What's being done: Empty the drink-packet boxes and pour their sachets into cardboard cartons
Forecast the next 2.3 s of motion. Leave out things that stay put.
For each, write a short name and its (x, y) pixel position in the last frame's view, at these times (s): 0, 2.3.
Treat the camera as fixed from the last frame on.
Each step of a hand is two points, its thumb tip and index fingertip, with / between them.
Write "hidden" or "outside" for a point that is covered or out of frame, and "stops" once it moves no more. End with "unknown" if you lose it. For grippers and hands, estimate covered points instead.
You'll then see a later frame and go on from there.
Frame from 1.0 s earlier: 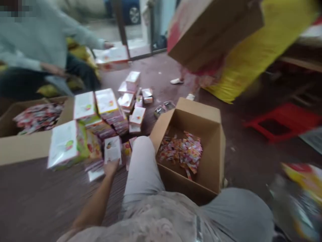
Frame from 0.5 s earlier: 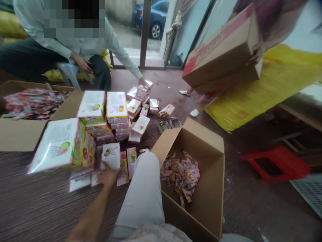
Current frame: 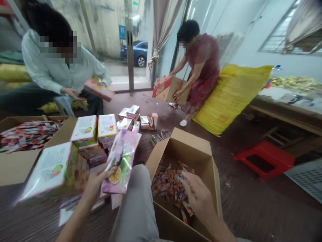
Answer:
purple passion fruit drink box: (121, 161) (188, 166)
left hand: (113, 172)/(115, 164) (168, 149)/(174, 151)
right hand: (184, 182)/(181, 175) (211, 178)/(205, 168)

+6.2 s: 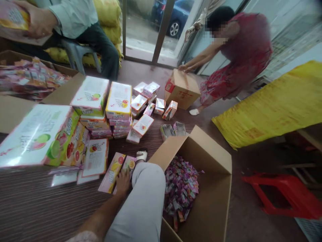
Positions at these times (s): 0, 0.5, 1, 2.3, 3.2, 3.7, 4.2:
purple passion fruit drink box: (126, 171) (129, 167) (157, 166) outside outside (214, 209) (207, 194)
left hand: (125, 177)/(128, 168) (129, 173)/(129, 164) (152, 173)/(147, 136) outside/(225, 217) outside (223, 210)/(212, 192) (209, 180)/(211, 185)

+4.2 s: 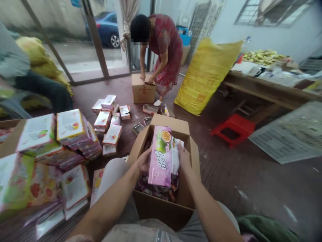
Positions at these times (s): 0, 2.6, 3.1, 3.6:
pink and yellow grapefruit drink box: (97, 186) (99, 186) (105, 189) (99, 169)
left hand: (155, 146)/(163, 149) (99, 170)/(97, 170) (111, 188)/(101, 183) (90, 174)/(82, 169)

